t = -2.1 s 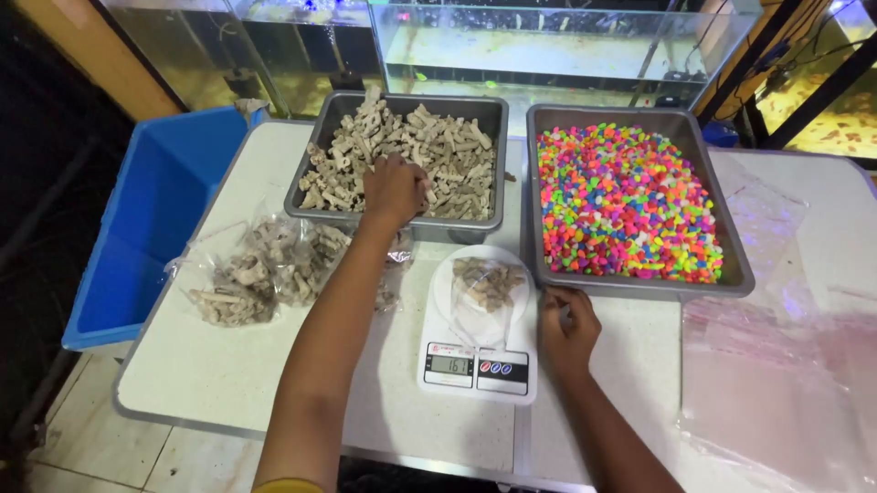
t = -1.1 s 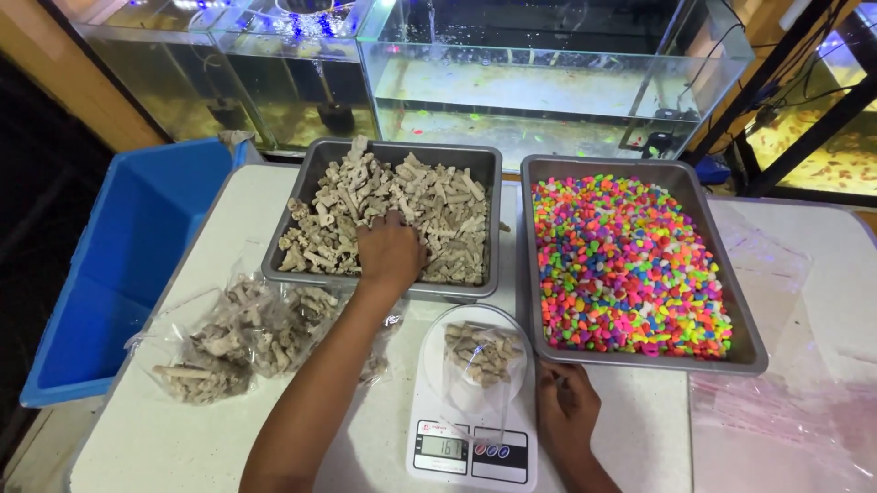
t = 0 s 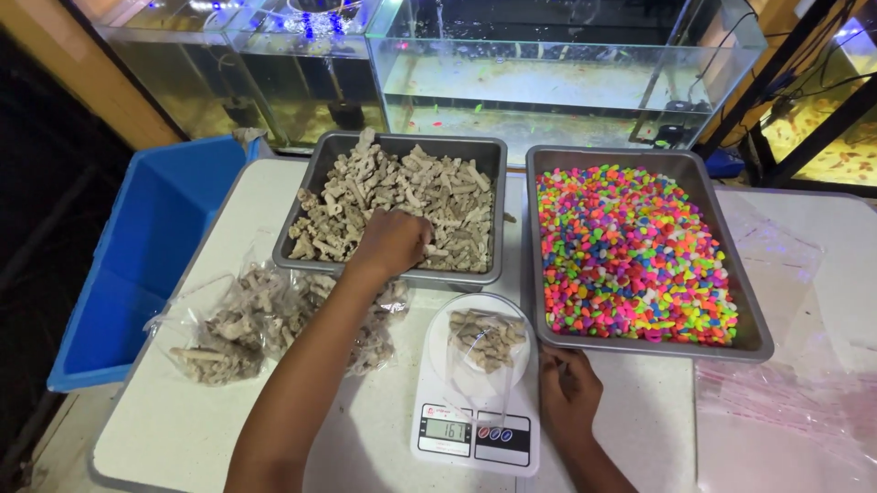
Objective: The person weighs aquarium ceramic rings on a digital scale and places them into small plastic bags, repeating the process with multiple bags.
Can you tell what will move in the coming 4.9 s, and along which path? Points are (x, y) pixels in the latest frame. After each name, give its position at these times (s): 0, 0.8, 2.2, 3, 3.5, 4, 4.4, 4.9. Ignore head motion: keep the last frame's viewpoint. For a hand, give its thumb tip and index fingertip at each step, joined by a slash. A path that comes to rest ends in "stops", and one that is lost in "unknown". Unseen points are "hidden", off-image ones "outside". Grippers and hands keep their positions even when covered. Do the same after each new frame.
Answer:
beige ceramic filter piece: hidden hidden (460, 241) (473, 364) hidden hidden hidden hidden
left hand: (417, 245)/(428, 249) (430, 257)/(436, 255) (448, 249)/(454, 244) (468, 381)/(469, 388) (428, 384)/(423, 370) (423, 379)/(425, 363) (430, 381)/(431, 359) (432, 379)/(432, 353)

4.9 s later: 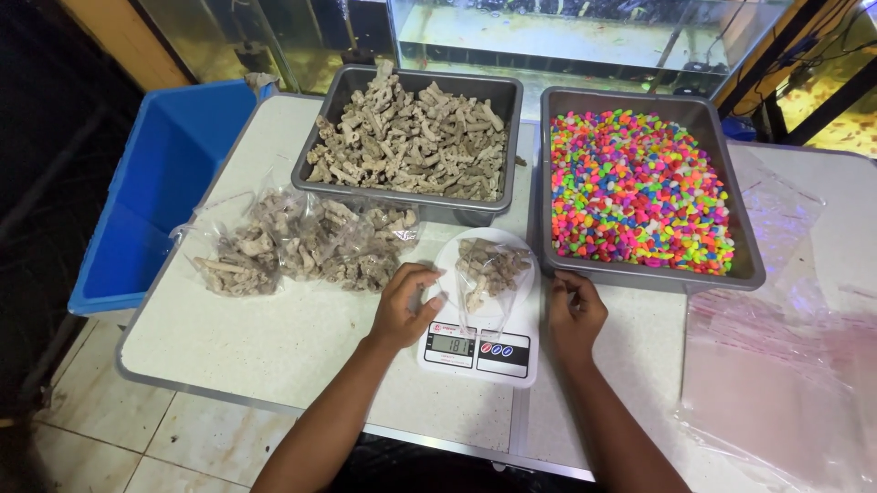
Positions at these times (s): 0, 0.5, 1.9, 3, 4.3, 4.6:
beige ceramic filter piece: hidden hidden (412, 162) (456, 257) hidden hidden
left hand: (443, 295)/(443, 273) (427, 269)/(436, 262) (415, 173)/(408, 175) (437, 272)/(447, 265) (452, 294)/(436, 283) (455, 311)/(435, 292)

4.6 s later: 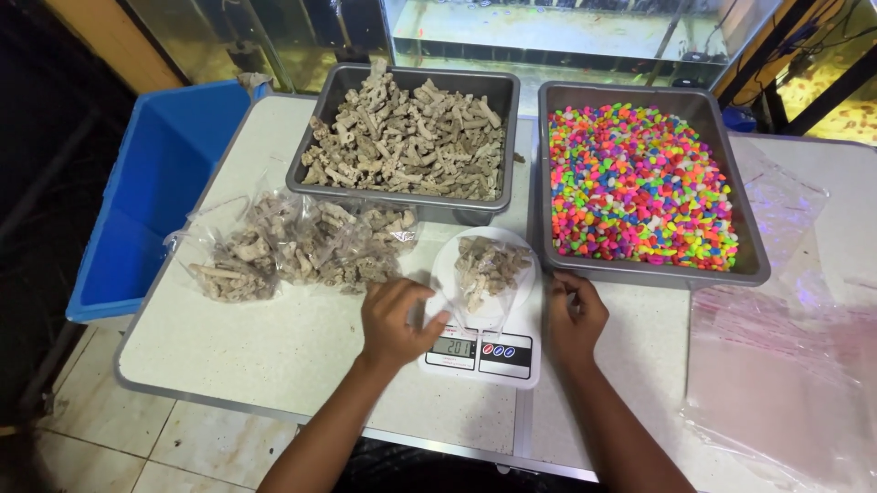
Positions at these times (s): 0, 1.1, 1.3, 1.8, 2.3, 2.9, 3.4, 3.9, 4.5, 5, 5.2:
clear plastic bag of ceramic pieces: (489, 273) (482, 269) (483, 269) (482, 273) (485, 270) (483, 264) (482, 255) (494, 265) (487, 260) (488, 269) (489, 272)
left hand: (455, 314)/(435, 295) (458, 247)/(458, 268) (480, 332)/(455, 236) (485, 286)/(463, 233) (504, 314)/(473, 227) (491, 284)/(491, 245) (496, 283)/(479, 221) (502, 283)/(490, 242) (502, 274)/(486, 240) (492, 294)/(482, 224) (493, 293)/(476, 223)
right hand: (558, 285)/(553, 275) (488, 304)/(522, 261) (500, 291)/(517, 266) (497, 298)/(517, 269) (515, 293)/(523, 273) (514, 291)/(520, 269) (511, 283)/(513, 266) (517, 272)/(515, 256) (524, 281)/(512, 273) (516, 305)/(526, 285) (521, 302)/(524, 282)

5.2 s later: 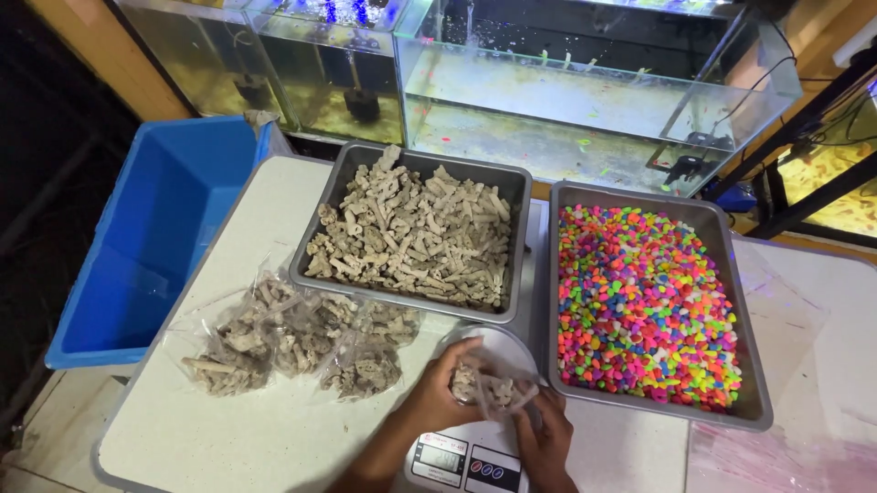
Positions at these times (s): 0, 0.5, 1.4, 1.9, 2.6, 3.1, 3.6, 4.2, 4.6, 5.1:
clear plastic bag of ceramic pieces: (489, 388) (484, 393) (481, 389) (485, 389) (480, 389) (481, 385) (481, 385) (478, 388) (475, 392) (470, 406)
left hand: (493, 421)/(479, 340) (491, 437)/(482, 345) (486, 421)/(476, 355) (483, 408)/(478, 362) (486, 414)/(474, 363) (479, 397)/(474, 361) (470, 383)/(475, 360) (451, 371)/(468, 372) (441, 376)/(468, 373) (472, 449)/(466, 385)
right hand: (518, 408)/(522, 387) (508, 411)/(513, 390) (502, 413)/(513, 383) (514, 409)/(515, 382) (489, 414)/(517, 381) (516, 408)/(516, 383) (508, 405)/(508, 395) (519, 398)/(517, 393) (518, 395)/(514, 384) (495, 411)/(499, 399)

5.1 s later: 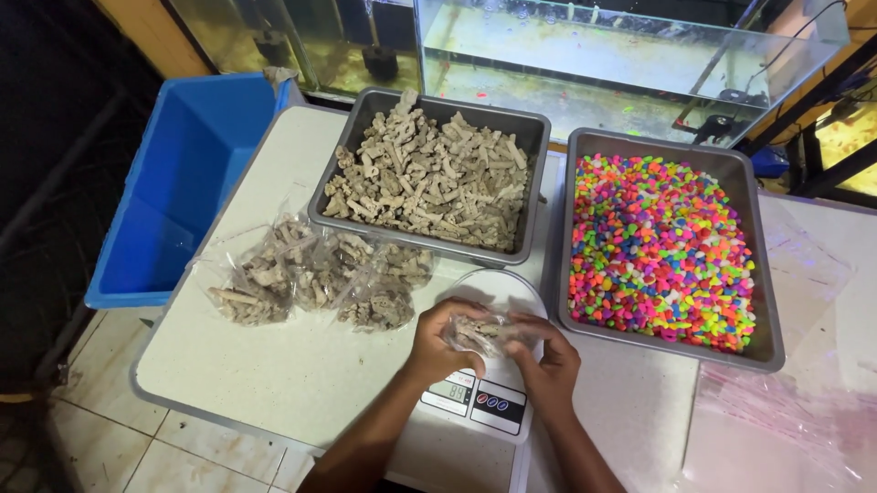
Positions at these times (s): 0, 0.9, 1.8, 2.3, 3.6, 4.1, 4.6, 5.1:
clear plastic bag of ceramic pieces: (484, 334) (491, 330) (490, 331) (490, 331) (309, 341) (306, 325) (309, 327) (312, 318)
left hand: (484, 373)/(480, 317) (454, 311)/(468, 313) (405, 358)/(445, 298) (483, 379)/(454, 277) (316, 372)/(302, 317) (317, 346)/(298, 294) (309, 346)/(296, 298) (324, 344)/(256, 335)
right hand: (507, 341)/(512, 331) (542, 332)/(534, 321) (568, 377)/(556, 337) (584, 370)/(563, 337) (587, 363)/(564, 336) stops

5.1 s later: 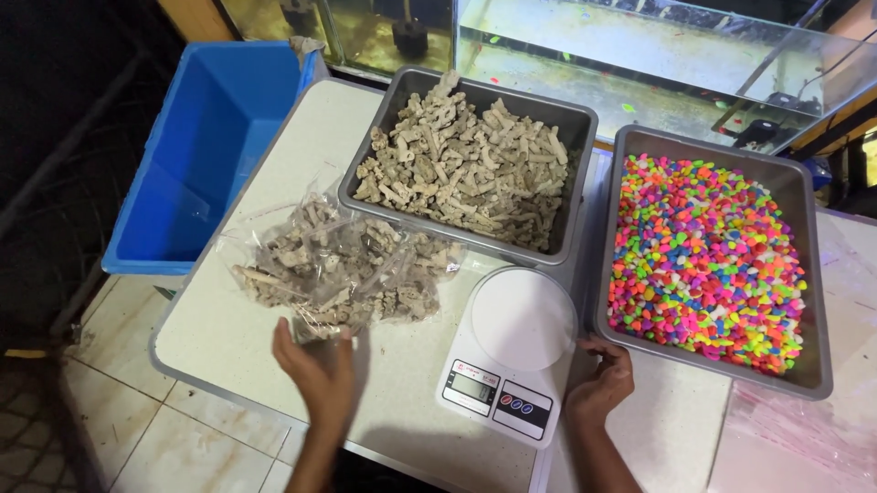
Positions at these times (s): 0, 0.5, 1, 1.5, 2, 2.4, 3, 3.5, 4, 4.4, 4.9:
left hand: (349, 334)/(279, 319) (367, 328)/(295, 297) (460, 338)/(459, 322) (478, 310)/(481, 297) (482, 307)/(484, 296) (486, 311)/(488, 303) (483, 307)/(486, 302) (481, 305)/(485, 300) (477, 306)/(483, 300) (478, 310)/(483, 303) (477, 315)/(480, 304)
right hand: (624, 372)/(593, 343) (622, 369)/(589, 343) (618, 361)/(585, 344) (607, 351)/(579, 345) (593, 342)/(576, 346) (594, 339)/(578, 341) (593, 340)/(578, 341) (594, 340)/(580, 342) (589, 343)/(578, 342) (689, 411)/(707, 407) (746, 455)/(763, 476)

